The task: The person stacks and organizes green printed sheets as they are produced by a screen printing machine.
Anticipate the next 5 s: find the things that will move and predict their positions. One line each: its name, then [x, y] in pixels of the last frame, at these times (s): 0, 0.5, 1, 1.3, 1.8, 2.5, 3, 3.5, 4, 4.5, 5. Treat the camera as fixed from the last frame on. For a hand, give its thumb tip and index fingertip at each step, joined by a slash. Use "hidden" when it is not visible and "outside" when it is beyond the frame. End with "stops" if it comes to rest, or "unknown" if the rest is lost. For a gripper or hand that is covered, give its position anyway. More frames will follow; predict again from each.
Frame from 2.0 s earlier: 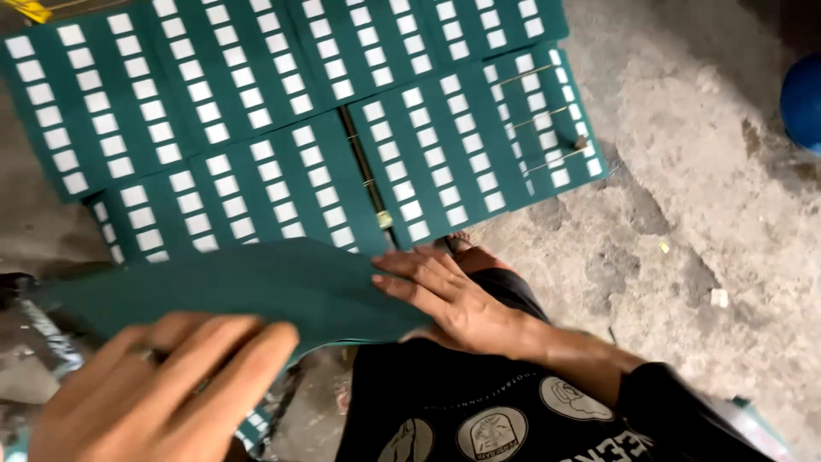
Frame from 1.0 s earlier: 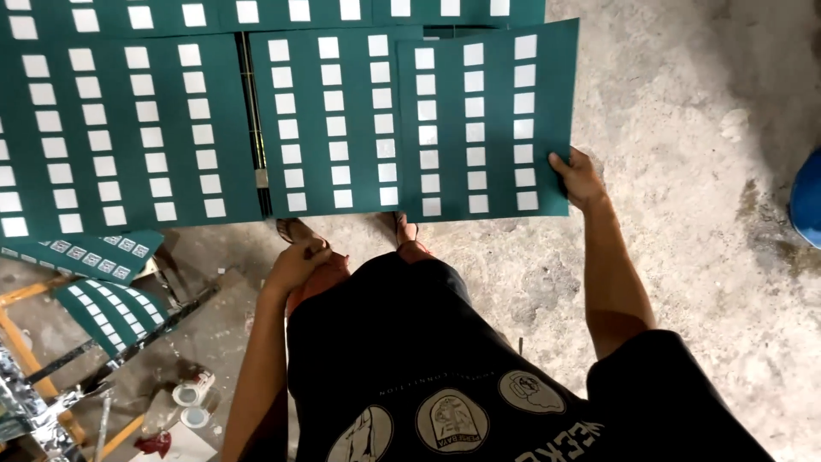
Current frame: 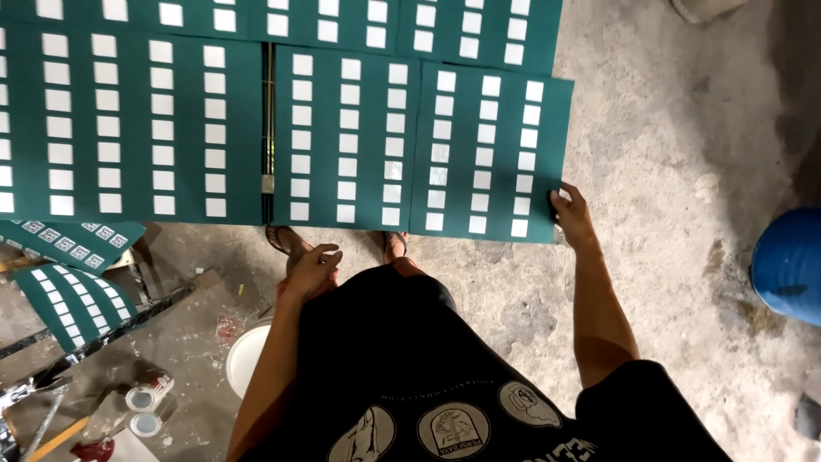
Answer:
green sheet with white squares: hidden hidden hidden hidden hidden outside outside outside outside [175, 102] outside
yellow wire rack shelf: hidden outside outside [323, 55] [330, 53] [379, 47] stops
left hand: [340, 253]/[339, 246] [299, 253]/[302, 247] [281, 322]/[285, 317] [281, 301]/[287, 295] [176, 243]/[166, 242] outside outside outside outside outside [176, 278]/[170, 266]
right hand: [551, 191]/[555, 182] outside unknown

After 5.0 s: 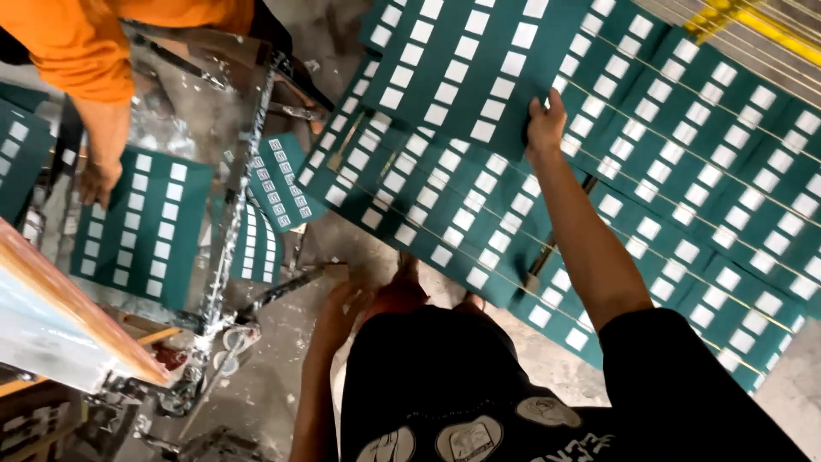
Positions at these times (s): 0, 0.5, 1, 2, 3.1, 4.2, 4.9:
green sheet with white squares: [468, 64] [464, 28] [445, 29] outside stops
left hand: [367, 296]/[365, 283] [327, 347]/[325, 341] [340, 336]/[338, 331] [343, 292]/[318, 274] [255, 206]/[245, 195] [382, 283]/[379, 298] [205, 174]/[206, 167]
right hand: [535, 97]/[548, 82] [519, 56]/[532, 57] [511, 57]/[531, 52] [442, 295]/[442, 284] [466, 307]/[477, 299] [496, 135]/[496, 127] unknown

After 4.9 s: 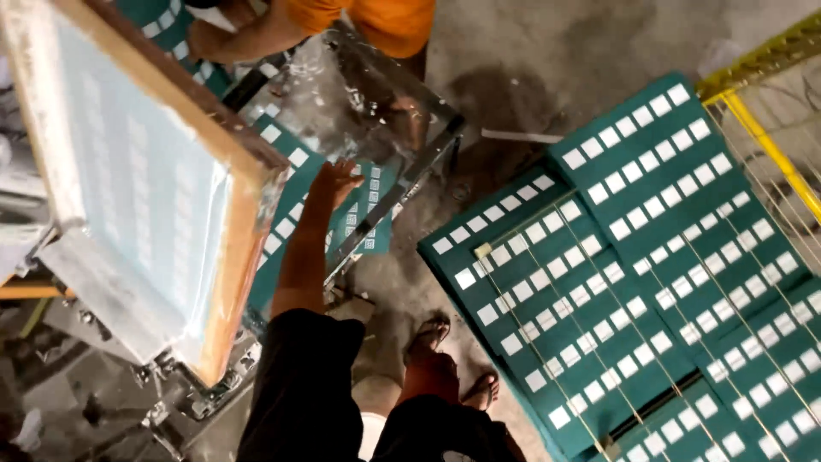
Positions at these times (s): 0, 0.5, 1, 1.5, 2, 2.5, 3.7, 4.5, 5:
green sheet with white squares: [285, 205] [306, 240] outside [700, 329] [697, 301] [670, 311] stops
left hand: [354, 183]/[359, 177] [392, 235]/[394, 237] outside [440, 449]/[440, 436] outside outside/[366, 449] outside [410, 379]/[404, 364] [369, 273]/[359, 259]

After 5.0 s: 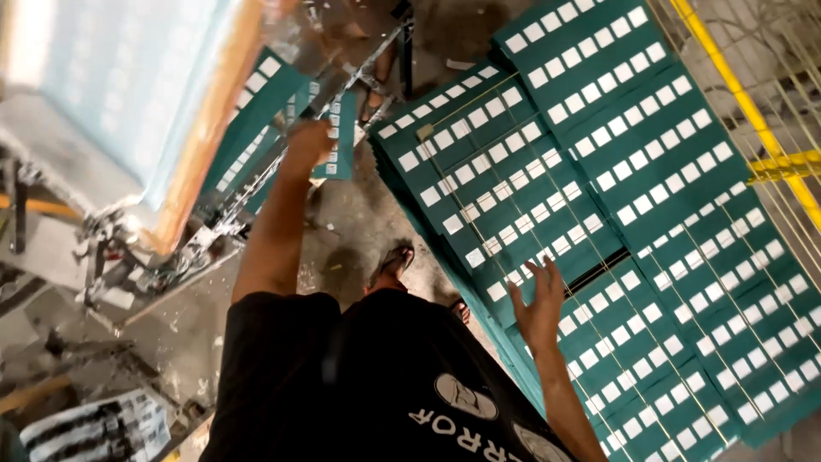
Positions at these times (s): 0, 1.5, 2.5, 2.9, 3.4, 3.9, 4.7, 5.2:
green sheet with white squares: [257, 128] [379, 177] [710, 284] [714, 285] [710, 267] [699, 272] stops
left hand: [338, 144]/[328, 132] [349, 214]/[385, 213] [421, 330]/[421, 306] [335, 381]/[322, 366] [344, 364]/[335, 345] [369, 357]/[354, 329] [363, 243]/[357, 211] [333, 188]/[325, 156]
right hand: [509, 285]/[527, 265] [503, 446]/[544, 365] [707, 346]/[709, 341] [730, 339]/[729, 335] [732, 329]/[756, 336] [665, 320]/[708, 326] [572, 333]/[595, 326] [479, 301]/[491, 291]

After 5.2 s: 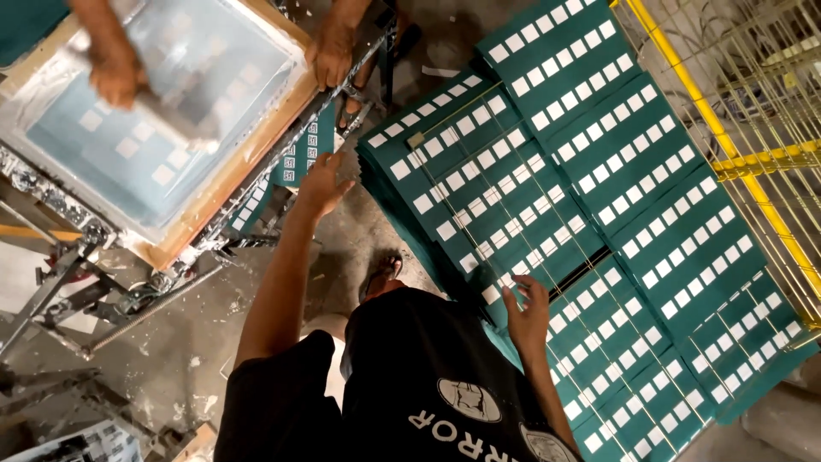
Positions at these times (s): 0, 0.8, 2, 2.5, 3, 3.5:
green sheet with white squares: hidden hidden [585, 271] [690, 346] [768, 330] [751, 340]
left hand: [352, 184]/[344, 152] [340, 89]/[337, 88] [555, 271]/[595, 270] [667, 378]/[690, 363] [502, 367]/[499, 350] outside
right hand: [506, 288]/[516, 278] [538, 325]/[546, 321] [559, 406]/[587, 361] [695, 421]/[689, 410] [757, 383]/[753, 373] [766, 428]/[774, 433]

